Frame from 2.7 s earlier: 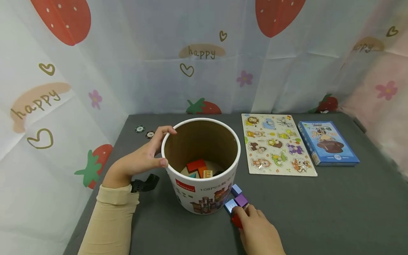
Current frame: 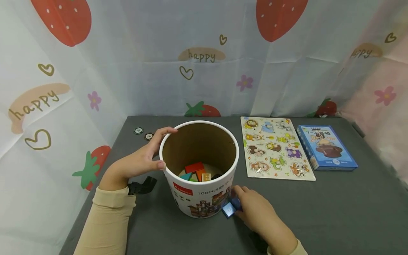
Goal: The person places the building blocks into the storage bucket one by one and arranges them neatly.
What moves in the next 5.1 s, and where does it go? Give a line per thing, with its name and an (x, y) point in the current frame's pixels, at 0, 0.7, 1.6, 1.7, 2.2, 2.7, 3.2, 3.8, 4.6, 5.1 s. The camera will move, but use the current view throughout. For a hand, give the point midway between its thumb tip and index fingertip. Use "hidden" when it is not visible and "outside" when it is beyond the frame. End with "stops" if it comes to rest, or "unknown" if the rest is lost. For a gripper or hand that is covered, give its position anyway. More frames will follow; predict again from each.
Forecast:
blue cube block: (236, 203) (252, 174) (196, 155) (196, 179) stops
blue cube block: (228, 210) (228, 210) (228, 210) (228, 210) (228, 210) (226, 208) (233, 201) (243, 133) (200, 168) hidden
right hand: (228, 199) (241, 170) (200, 152) (200, 150) (244, 151) (225, 199) (227, 196) (235, 134) (197, 150) (240, 168)

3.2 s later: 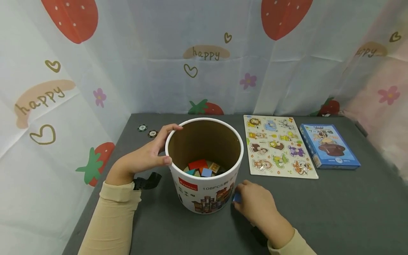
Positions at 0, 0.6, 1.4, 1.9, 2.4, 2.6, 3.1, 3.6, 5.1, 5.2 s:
blue cube block: (237, 198) (248, 131) (205, 165) hidden hidden hidden hidden hidden hidden hidden
purple cube block: (249, 214) (249, 214) (249, 214) (249, 214) (248, 214) (248, 214) (254, 193) (247, 130) (198, 175) (198, 175)
right hand: (230, 193) (239, 132) (202, 147) (244, 165) (240, 209) (240, 210) (245, 189) (236, 134) (250, 200) (250, 209)

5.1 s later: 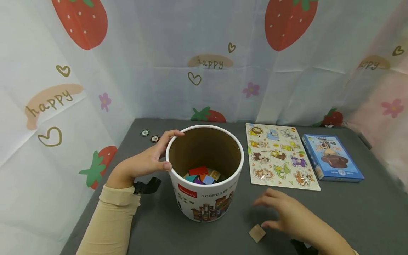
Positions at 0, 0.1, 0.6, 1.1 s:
plain wooden cube block: (257, 233) (257, 233) (253, 229) (261, 152)
right hand: (250, 208) (250, 218) (246, 222) (253, 158)

